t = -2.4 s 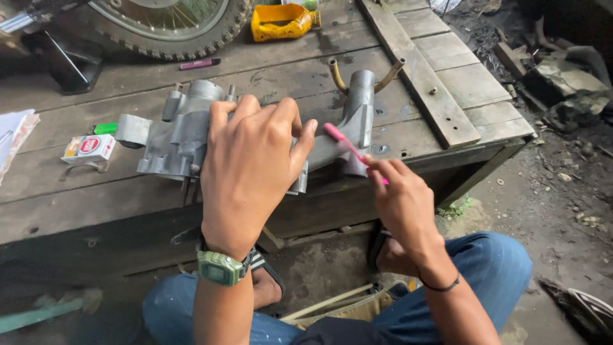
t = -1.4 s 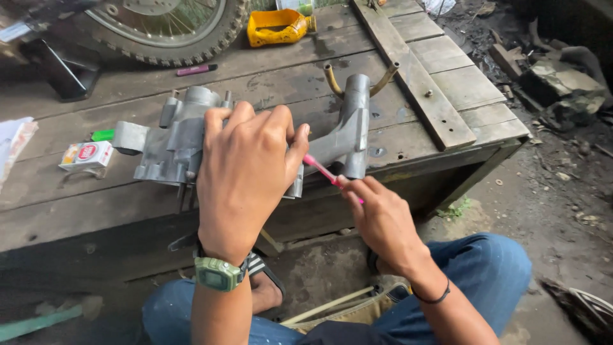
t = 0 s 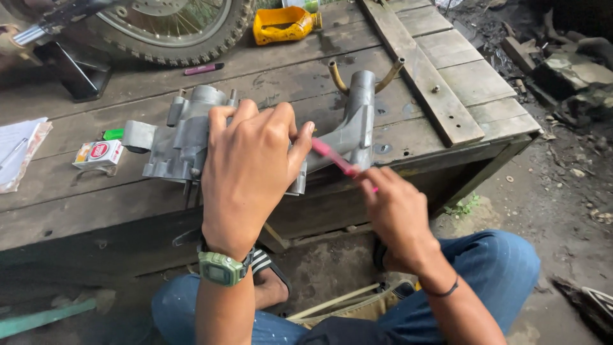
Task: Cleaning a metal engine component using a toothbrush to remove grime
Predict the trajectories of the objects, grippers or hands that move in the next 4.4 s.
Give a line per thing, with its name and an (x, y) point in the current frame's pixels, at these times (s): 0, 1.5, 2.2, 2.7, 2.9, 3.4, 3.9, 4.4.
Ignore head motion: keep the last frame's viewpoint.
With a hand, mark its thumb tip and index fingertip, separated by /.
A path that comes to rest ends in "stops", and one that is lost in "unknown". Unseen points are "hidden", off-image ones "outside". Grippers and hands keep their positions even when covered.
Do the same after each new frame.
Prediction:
pink toothbrush: (349, 169) (352, 168) (362, 154) (370, 153) (350, 166) (377, 147) (363, 156) (327, 181)
right hand: (364, 185)/(356, 174) (367, 184)/(364, 182) (365, 154)/(381, 156) (383, 154)/(388, 157) (357, 167)/(365, 165) (385, 148)/(402, 153) (379, 174)/(375, 171) (334, 197)/(339, 194)

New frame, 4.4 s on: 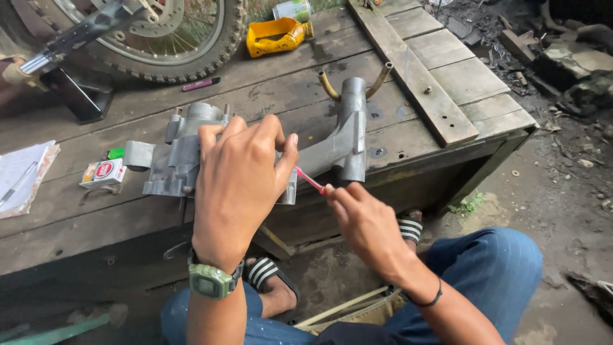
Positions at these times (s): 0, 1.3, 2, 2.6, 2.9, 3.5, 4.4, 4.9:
pink toothbrush: (320, 189) (355, 159) (342, 171) (339, 177) (346, 182) (339, 164) (357, 159) (363, 162)
left hand: (294, 140)/(277, 153) (275, 141)/(265, 152) (275, 145)/(266, 154) (273, 142)/(266, 153) (272, 141)/(265, 154) (273, 142)/(266, 153) (275, 146)/(269, 158) (269, 126)/(262, 136)
right hand: (328, 204)/(333, 201) (371, 176)/(364, 167) (357, 188)/(351, 179) (347, 195)/(348, 181) (358, 202)/(357, 189) (347, 182)/(348, 172) (363, 174)/(363, 166) (373, 176)/(370, 172)

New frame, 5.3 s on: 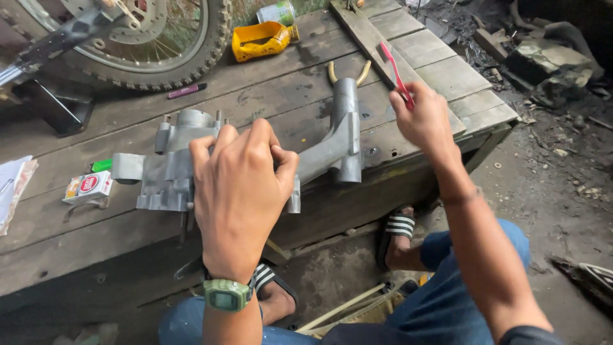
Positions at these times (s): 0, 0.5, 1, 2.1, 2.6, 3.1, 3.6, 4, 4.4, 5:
pink toothbrush: (398, 79) (368, 53) (363, 44) (379, 40) (378, 42) (364, 136) (346, 159) (347, 145) (349, 152) (354, 144)
grey metal engine casing: (246, 165) (243, 160) (237, 159) (230, 167) (231, 167) (232, 156) (238, 155) (241, 154) stops
left hand: (273, 149)/(271, 158) (275, 145)/(271, 150) (271, 139)/(265, 138) (264, 135)/(255, 135) (263, 134)/(260, 130) (268, 132)/(265, 136) (269, 132)/(266, 141) stops
right hand: (392, 94)/(398, 96) (360, 65)/(375, 67) (357, 61)/(363, 67) (363, 72)/(358, 69) (361, 71)/(358, 65) (384, 168)/(368, 138) (365, 182)/(346, 143) (365, 172)/(349, 142) (374, 185)/(354, 147) (377, 175)/(359, 142)

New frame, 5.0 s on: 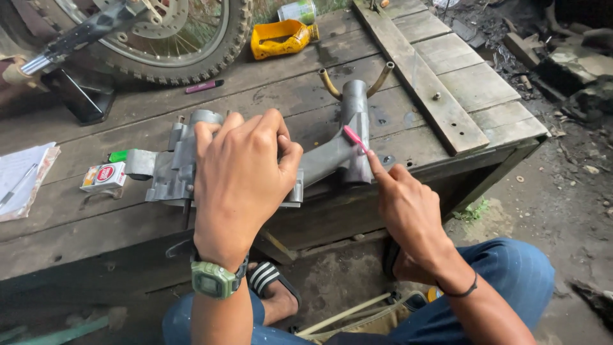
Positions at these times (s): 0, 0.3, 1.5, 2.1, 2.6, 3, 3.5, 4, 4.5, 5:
pink toothbrush: (368, 152) (347, 168) (348, 160) (339, 174) (325, 171) (322, 176) (331, 186) (392, 149) (345, 168) (337, 189)
right hand: (389, 186)/(372, 151) (371, 198)/(352, 164) (368, 195)/(351, 157) (373, 212)/(344, 171) (356, 207)/(330, 169) (358, 215)/(328, 174) (369, 221)/(334, 182) (412, 160)/(396, 148) (343, 175)/(360, 166) (345, 205)/(340, 171)

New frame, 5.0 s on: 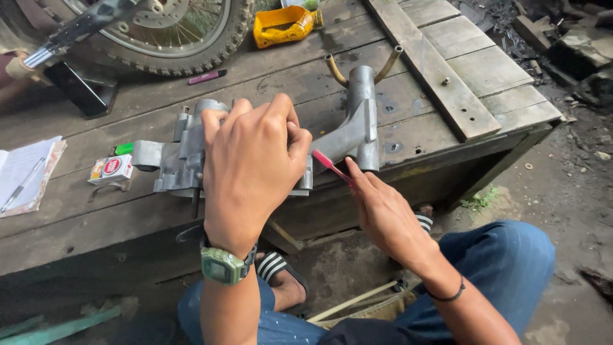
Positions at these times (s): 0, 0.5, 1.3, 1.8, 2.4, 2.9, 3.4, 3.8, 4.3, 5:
pink toothbrush: (345, 177) (347, 182) (312, 202) (343, 177) (329, 185) (336, 178) (323, 192) (359, 178) (362, 126) (368, 124)
grey metal engine casing: (261, 150) (262, 159) (270, 144) (269, 144) (267, 148) (268, 147) (266, 148) (261, 153) (257, 142) (248, 149)
left hand: (288, 126)/(286, 135) (287, 127)/(283, 136) (290, 126)/(286, 138) (291, 128)/(276, 153) (291, 127)/(277, 145) (291, 128)/(281, 147) (291, 124)/(282, 142) (292, 124)/(282, 141) stops
right hand: (354, 193)/(347, 158) (351, 194)/(342, 195) (315, 206)/(306, 211) (347, 187)/(337, 193) (333, 194)/(324, 200) (336, 189)/(328, 199) (329, 203)/(320, 209) (368, 174)/(384, 186) (365, 124)/(393, 125) (375, 131)/(377, 127)

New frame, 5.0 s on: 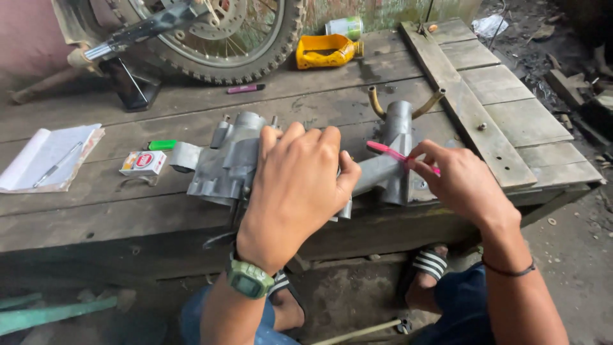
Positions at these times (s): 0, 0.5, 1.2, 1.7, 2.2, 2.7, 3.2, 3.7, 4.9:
pink toothbrush: (404, 159) (415, 160) (393, 178) (365, 195) (416, 167) (412, 183) (409, 165) (424, 163) (422, 164)
left hand: (344, 155)/(329, 163) (356, 157)/(332, 143) (343, 151)/(325, 165) (341, 152)/(325, 165) (344, 153)/(326, 163) (344, 151)/(327, 164) (351, 148)/(325, 163) (353, 149)/(326, 168) (354, 149)/(328, 169)
right hand: (410, 166)/(413, 162) (433, 186)/(414, 155) (412, 212)/(395, 174) (396, 227)/(370, 193) (437, 195)/(419, 167) (441, 228)/(414, 183) (428, 200)/(411, 166) (429, 168)/(433, 168) (406, 166)/(442, 170)

